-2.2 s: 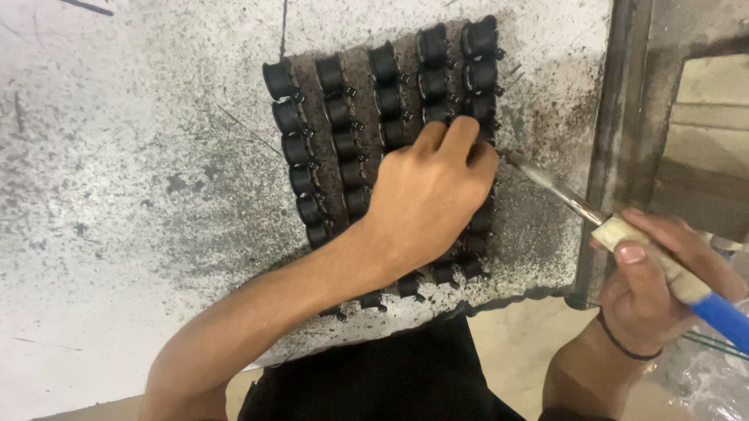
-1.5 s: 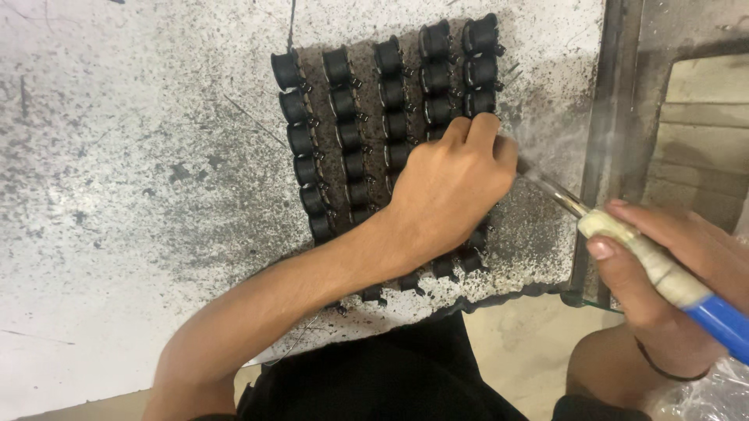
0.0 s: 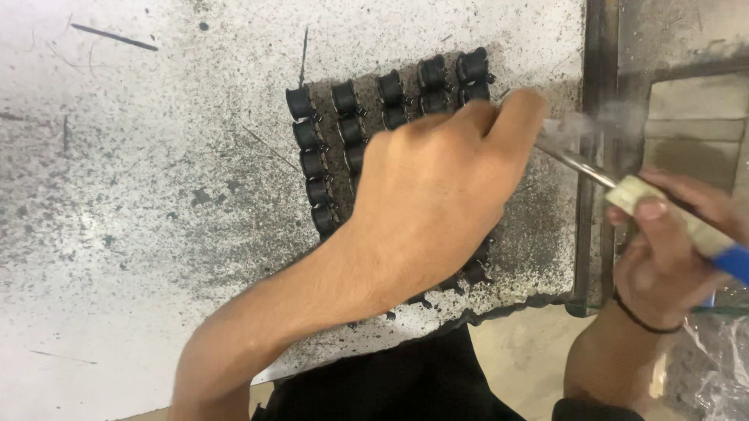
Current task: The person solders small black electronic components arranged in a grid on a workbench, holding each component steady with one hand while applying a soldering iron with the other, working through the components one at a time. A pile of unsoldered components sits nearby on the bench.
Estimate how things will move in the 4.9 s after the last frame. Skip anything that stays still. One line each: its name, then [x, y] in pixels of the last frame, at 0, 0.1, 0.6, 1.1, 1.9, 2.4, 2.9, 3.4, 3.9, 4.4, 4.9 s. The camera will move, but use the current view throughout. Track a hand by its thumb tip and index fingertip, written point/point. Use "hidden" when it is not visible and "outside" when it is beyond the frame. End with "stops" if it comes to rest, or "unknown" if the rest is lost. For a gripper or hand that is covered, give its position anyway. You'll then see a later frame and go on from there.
blue and cream soldering iron: [655, 208] [640, 202] [632, 183] [669, 174] [639, 151] [690, 164] [603, 174] [603, 166] [610, 168] [609, 164] [611, 162]
thin solder wire: hidden hidden hidden hidden [330, 282] [332, 274] [275, 370] [276, 372] [282, 374] stops
left hand: [484, 145]/[500, 127] [486, 101]/[505, 87] [460, 122]/[468, 108] [463, 118]/[485, 90] [461, 86]/[466, 80] [435, 77]/[450, 62] [406, 114]/[415, 100] [421, 106]/[434, 89] [418, 107]/[429, 89] [418, 107]/[430, 96] [426, 101]/[437, 83]
right hand: [649, 207]/[661, 184] [631, 189]/[639, 180] [618, 182]/[631, 169] [656, 171]/[671, 152] [613, 142]/[629, 122] [669, 145]/[690, 130] [569, 148]/[586, 123] [554, 149]/[576, 119] [560, 146]/[576, 125] [557, 146]/[576, 120] [559, 146]/[578, 111]

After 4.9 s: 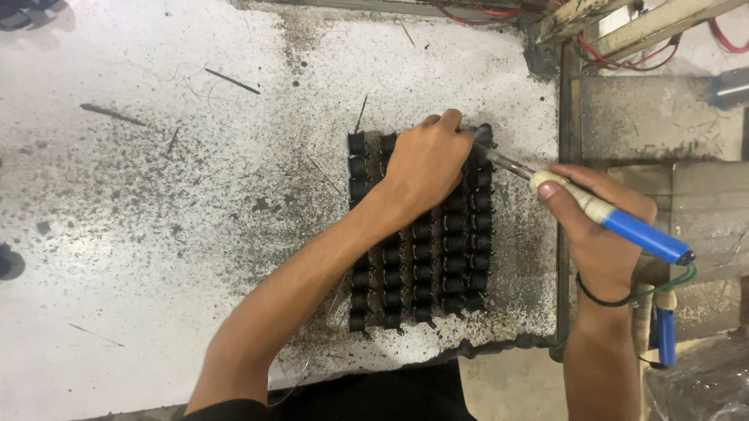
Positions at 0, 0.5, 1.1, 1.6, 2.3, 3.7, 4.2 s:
blue and cream soldering iron: [579, 199] [582, 246] [576, 235] [609, 244] [578, 259] [576, 287] [578, 316]
thin solder wire: [307, 368] [300, 377] [306, 371] [326, 360] [311, 380] [320, 373] hidden
left hand: [449, 154]/[458, 143] [434, 176]/[446, 163] [443, 180]/[451, 173] [439, 183]/[453, 165] [445, 201]/[455, 190] [453, 233]/[464, 212] [446, 248]/[459, 230]
right hand: [545, 186]/[557, 165] [558, 234]/[565, 221] [547, 218]/[558, 204] [580, 225]/[585, 212] [550, 244]/[561, 229] [545, 269]/[561, 249] [560, 306]/[567, 288]

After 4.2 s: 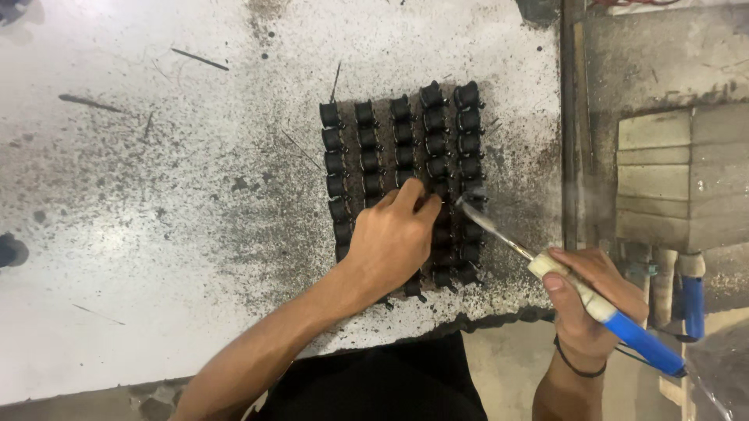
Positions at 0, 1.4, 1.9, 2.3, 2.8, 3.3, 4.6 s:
blue and cream soldering iron: [568, 283] [567, 304] [552, 306] [587, 317] [596, 315] [587, 304] [550, 346]
thin solder wire: hidden hidden hidden hidden [324, 385] [285, 325] hidden
left hand: [424, 217]/[436, 198] [424, 246]/[441, 223] [435, 251]/[445, 231] [433, 230]/[438, 220] [434, 171]/[471, 162] [436, 102]/[446, 79] [436, 266]/[446, 251]
right hand: [546, 274]/[557, 254] [544, 294]/[556, 274] [519, 287]/[539, 266] [569, 304]/[577, 284] [591, 304]/[590, 285] [579, 294]/[587, 281] [516, 326]/[537, 304]

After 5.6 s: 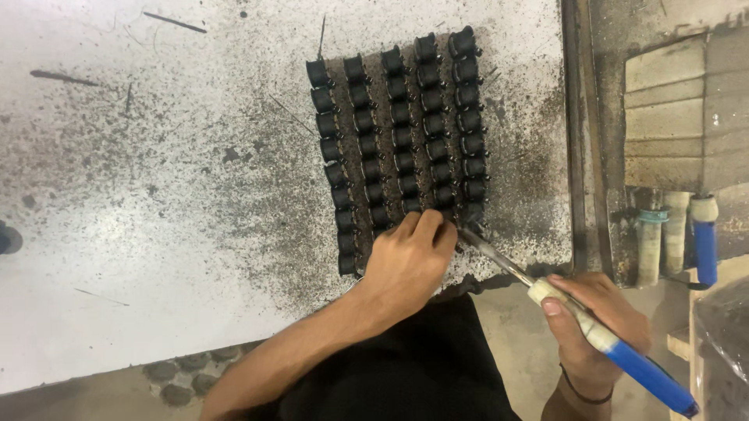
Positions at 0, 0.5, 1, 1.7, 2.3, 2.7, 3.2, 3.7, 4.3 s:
blue and cream soldering iron: [569, 311] [580, 320] [581, 344] [570, 339] [568, 340] [553, 347] [527, 356] [509, 362] [534, 329]
thin solder wire: hidden hidden [323, 320] hidden hidden hidden [301, 326] [311, 321] [301, 319]
left hand: [436, 250]/[445, 230] [431, 242]/[446, 223] [428, 275]/[442, 247] [441, 271]/[447, 253] [446, 272]/[458, 252] [397, 278]/[416, 256] [395, 285]/[404, 266] [405, 288]/[413, 269] [399, 270]/[403, 242]
right hand: [544, 296]/[558, 278] [544, 307]/[565, 279] [553, 326]/[567, 309] [539, 320]/[559, 297] [535, 323]/[556, 301] [530, 332]/[541, 309] [501, 340]/[518, 317] [482, 336]/[497, 318] [511, 318]/[524, 299]

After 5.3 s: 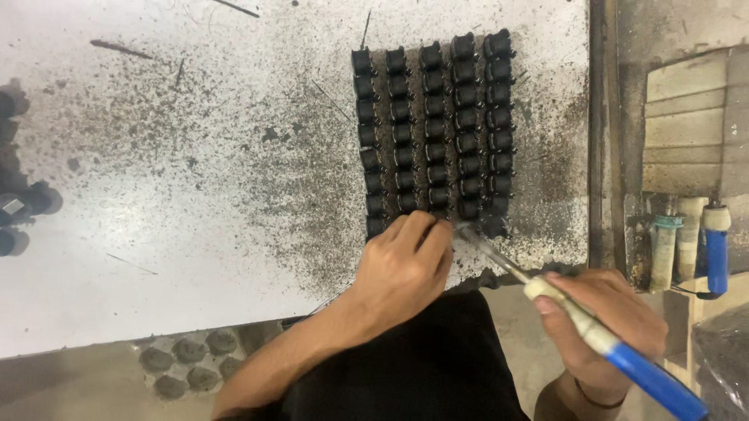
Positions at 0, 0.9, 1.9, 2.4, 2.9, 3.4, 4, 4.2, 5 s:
blue and cream soldering iron: [569, 313] [544, 289] [553, 286] [589, 268] [557, 259] [534, 267] [565, 237] [557, 231] [550, 233]
left hand: [441, 245]/[447, 227] [425, 227]/[434, 206] [431, 226]/[436, 212] [427, 213]/[436, 188] [417, 203]/[427, 189] [425, 210]/[435, 187] [414, 174]/[435, 144] [415, 177]/[427, 155] [419, 185]/[427, 166]
right hand: [536, 292]/[547, 275] [511, 266]/[530, 250] [513, 265]/[533, 244] [559, 251]/[571, 236] [533, 243]/[545, 228] [501, 243]/[519, 226] [543, 221]/[550, 205] [536, 221]/[543, 207] [521, 221]/[544, 199]

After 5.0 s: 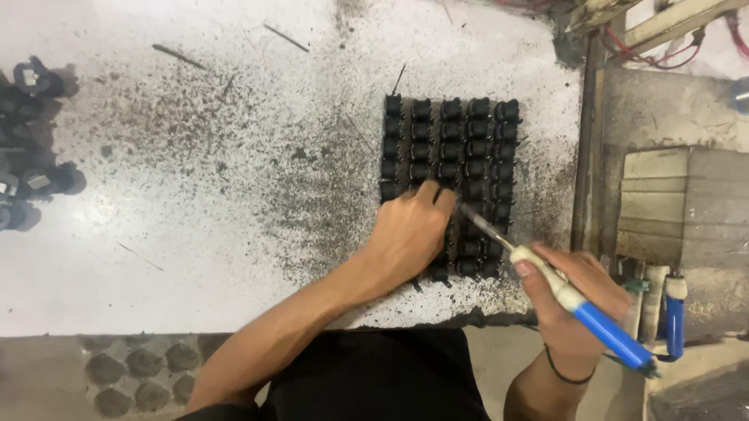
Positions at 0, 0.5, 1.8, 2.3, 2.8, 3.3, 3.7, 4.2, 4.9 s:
blue and cream soldering iron: [548, 276] [558, 258] [563, 235] [554, 222] [554, 214] [563, 195] [561, 188] [559, 182] [566, 161]
left hand: [434, 220]/[443, 204] [432, 192]/[444, 180] [436, 162]/[451, 147] [437, 174]/[446, 159] [442, 177]/[453, 156] [439, 138]/[451, 123] [439, 151]/[447, 138] [443, 152]/[455, 134] [436, 126]/[448, 106]
right hand: [524, 263]/[544, 246] [541, 242]/[547, 233] [546, 219]/[556, 204] [532, 208]/[543, 192] [527, 204]/[544, 184] [544, 182]/[556, 167] [536, 177]/[547, 159] [532, 171]/[546, 152] [543, 147]/[552, 132]

